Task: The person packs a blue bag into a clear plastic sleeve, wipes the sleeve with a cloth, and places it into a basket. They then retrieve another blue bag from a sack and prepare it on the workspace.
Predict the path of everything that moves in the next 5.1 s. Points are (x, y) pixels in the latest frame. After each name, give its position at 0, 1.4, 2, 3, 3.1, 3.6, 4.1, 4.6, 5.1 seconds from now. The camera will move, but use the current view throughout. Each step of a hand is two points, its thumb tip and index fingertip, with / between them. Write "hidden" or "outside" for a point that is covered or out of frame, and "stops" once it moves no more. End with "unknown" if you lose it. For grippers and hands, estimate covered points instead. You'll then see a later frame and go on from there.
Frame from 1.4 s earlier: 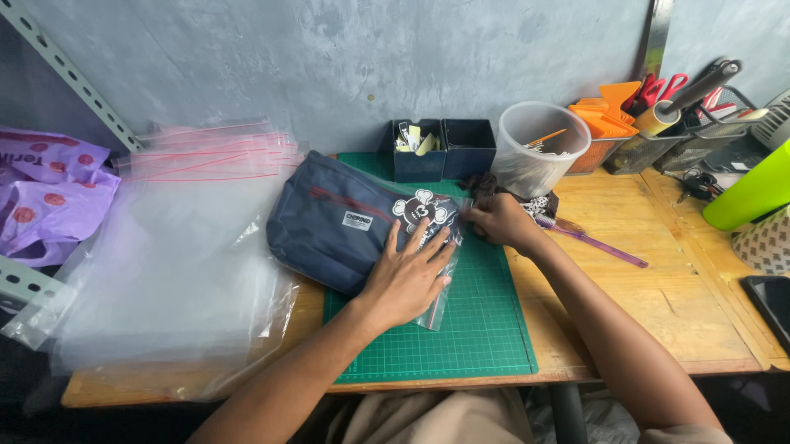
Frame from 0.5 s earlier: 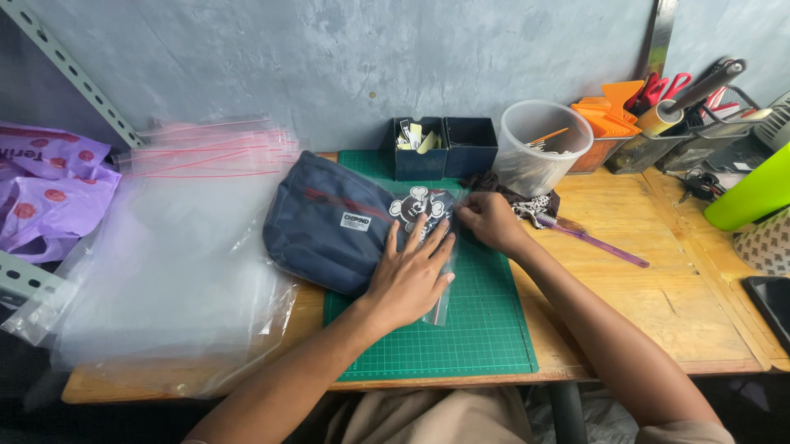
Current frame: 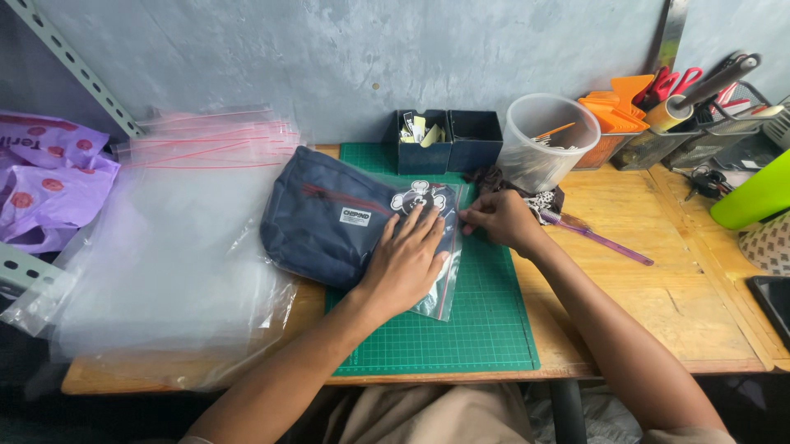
right hand: (464, 214)/(464, 220) (474, 198)/(474, 192) (465, 190)/(464, 186) (454, 201)/(456, 210) (455, 202)/(456, 211) (453, 208)/(456, 219) (454, 213)/(459, 224) (452, 221)/(457, 230) (450, 227)/(457, 234)

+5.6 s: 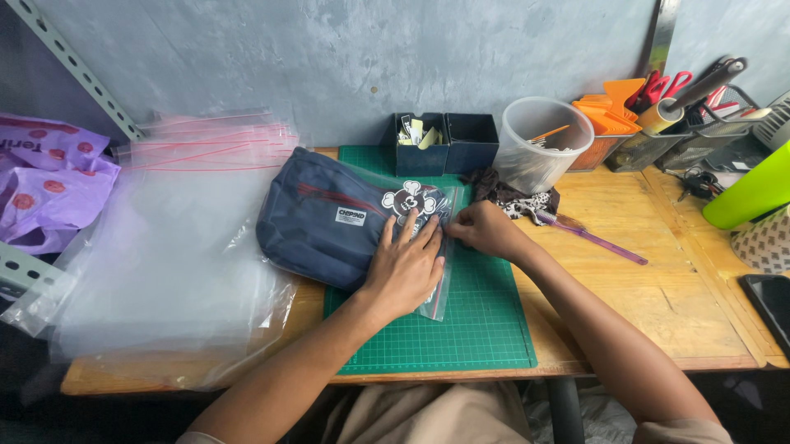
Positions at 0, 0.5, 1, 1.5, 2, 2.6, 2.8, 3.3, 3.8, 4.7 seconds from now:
blue bag in clear plastic sleeve: (358, 227) (358, 227) (358, 227) (359, 226) (362, 225) (366, 223) (365, 223) (366, 223) (369, 221) (374, 222)
left hand: (440, 260)/(439, 230) (440, 260)/(439, 230) (439, 260)/(440, 230) (434, 250)/(441, 219) (438, 252)/(440, 218) (431, 248)/(430, 219) (433, 248)/(429, 220) (434, 247)/(432, 221) (434, 245)/(430, 218) (438, 250)/(430, 213)
right hand: (446, 232)/(455, 238) (445, 234)/(456, 240) (445, 235)/(456, 241) (447, 228)/(453, 237) (451, 228)/(455, 236) (459, 228)/(459, 236) (457, 237)/(460, 247) (458, 241)/(460, 251) (460, 242)/(463, 250) (466, 243)/(472, 252)

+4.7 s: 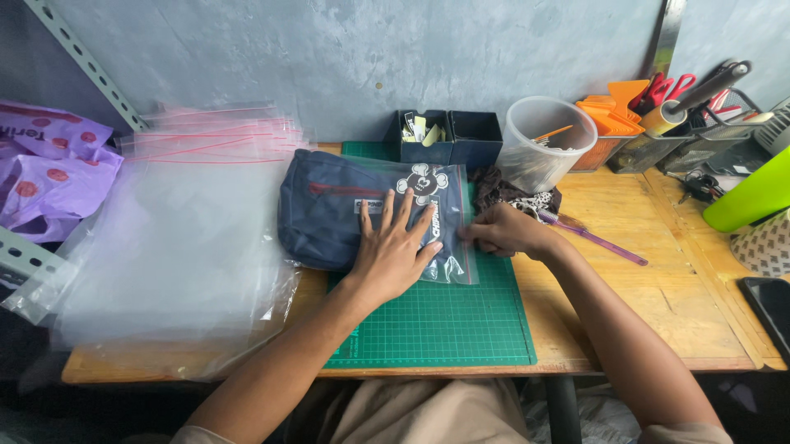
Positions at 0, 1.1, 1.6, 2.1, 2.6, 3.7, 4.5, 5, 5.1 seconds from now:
blue bag in clear plastic sleeve: (375, 217) (376, 217) (375, 218) (376, 217) (393, 233) (391, 234) (394, 233) (400, 239) (398, 241)
left hand: (439, 245)/(431, 209) (439, 246)/(432, 212) (439, 247)/(432, 212) (439, 247)/(433, 212) (425, 225)/(390, 175) (419, 233)/(378, 188) (413, 233)/(378, 194) (414, 225)/(379, 186) (410, 231)/(377, 196)
right hand: (467, 240)/(472, 249) (468, 256)/(468, 263) (469, 260)/(467, 267) (464, 267)/(464, 270) (435, 223)/(427, 186) (414, 231)/(413, 203) (411, 245)/(413, 208) (410, 226)/(408, 189) (410, 229)/(408, 189)

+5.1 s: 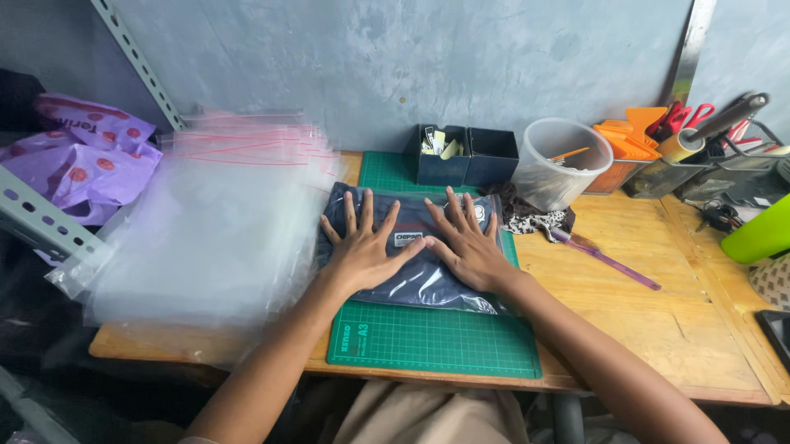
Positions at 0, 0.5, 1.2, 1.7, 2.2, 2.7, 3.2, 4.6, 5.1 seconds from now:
left hand: (424, 240)/(395, 205) (424, 257)/(395, 210) (466, 318)/(487, 286) (478, 305)/(479, 290) (499, 304)/(493, 301) (500, 312)/(497, 307) (507, 304)/(502, 308) (517, 303)/(509, 309) (498, 265)/(509, 253)
right hand: (424, 239)/(424, 201) (418, 242)/(418, 221) (497, 247)/(494, 233) (520, 298)/(518, 298) (516, 303)/(511, 303) (514, 303)/(514, 305) (521, 295)/(520, 304) (521, 288)/(518, 299) (547, 237)/(538, 228)

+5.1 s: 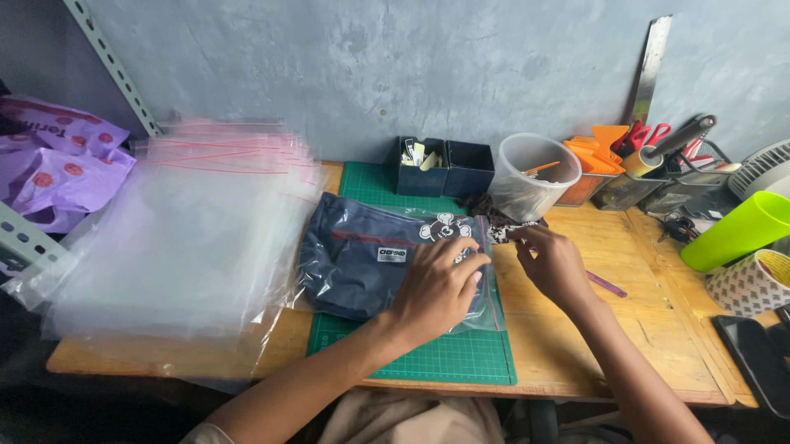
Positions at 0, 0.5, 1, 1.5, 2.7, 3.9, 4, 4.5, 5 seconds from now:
dark brown patterned cloth: (500, 224) (499, 223) (458, 236) (449, 221) (440, 220) (440, 242) (419, 229) (370, 217) (340, 249)
left hand: (476, 273)/(486, 262) (446, 230)/(446, 215) (450, 226)/(447, 227) (423, 197)/(427, 204) (423, 221)/(407, 200) (434, 231)/(431, 207) (450, 258)/(445, 237) (389, 226)/(356, 208) (375, 290)/(320, 255)
right hand: (522, 247)/(513, 239) (503, 206)/(508, 202) (484, 195)/(473, 190) (464, 213)/(467, 209) (433, 227)/(443, 205) (455, 201)/(439, 181) (480, 202)/(473, 179) (415, 248)/(422, 216) (423, 252)/(441, 220)

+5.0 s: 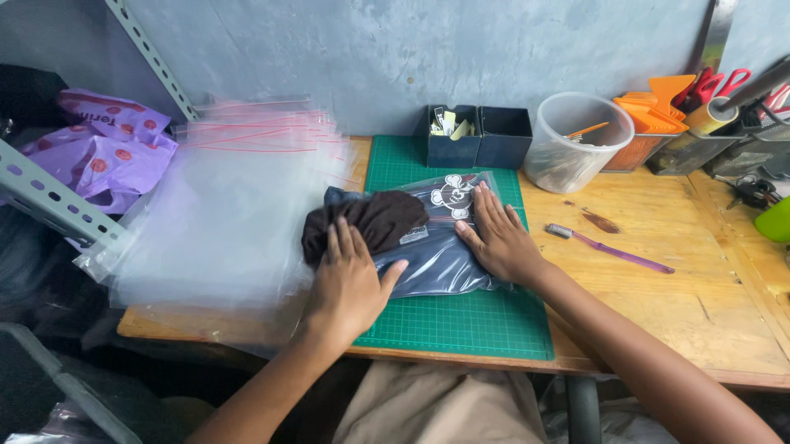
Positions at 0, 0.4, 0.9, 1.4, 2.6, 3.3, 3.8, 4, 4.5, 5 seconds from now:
blue bag in clear plastic sleeve: (417, 238) (441, 230) (447, 233) (447, 235) (447, 230) (452, 147) (461, 250) (470, 254) (465, 236) (474, 241)
dark brown patterned cloth: (365, 222) (401, 229) (410, 259) (414, 251) (549, 205) (576, 220) (579, 206) (450, 196) (392, 193) (493, 224)
purple toothbrush: (611, 250) (611, 250) (611, 250) (611, 250) (640, 248) (644, 256) stops
left hand: (403, 263)/(350, 229) (436, 298)/(425, 259) (378, 235)/(362, 201) (395, 243)/(372, 200) (485, 302)/(444, 230) (406, 149)/(407, 133) (352, 231)/(356, 248) (375, 254)/(374, 273) (369, 273)/(352, 291) (390, 258)/(368, 247)
right hand: (453, 225)/(473, 191) (482, 216)/(508, 187) (378, 300)/(371, 250) (430, 264)/(430, 234) (551, 224)/(550, 209) (602, 197)/(595, 194) (603, 198)/(589, 206) (436, 251)/(426, 216) (388, 208)/(393, 173) (496, 215)/(499, 210)

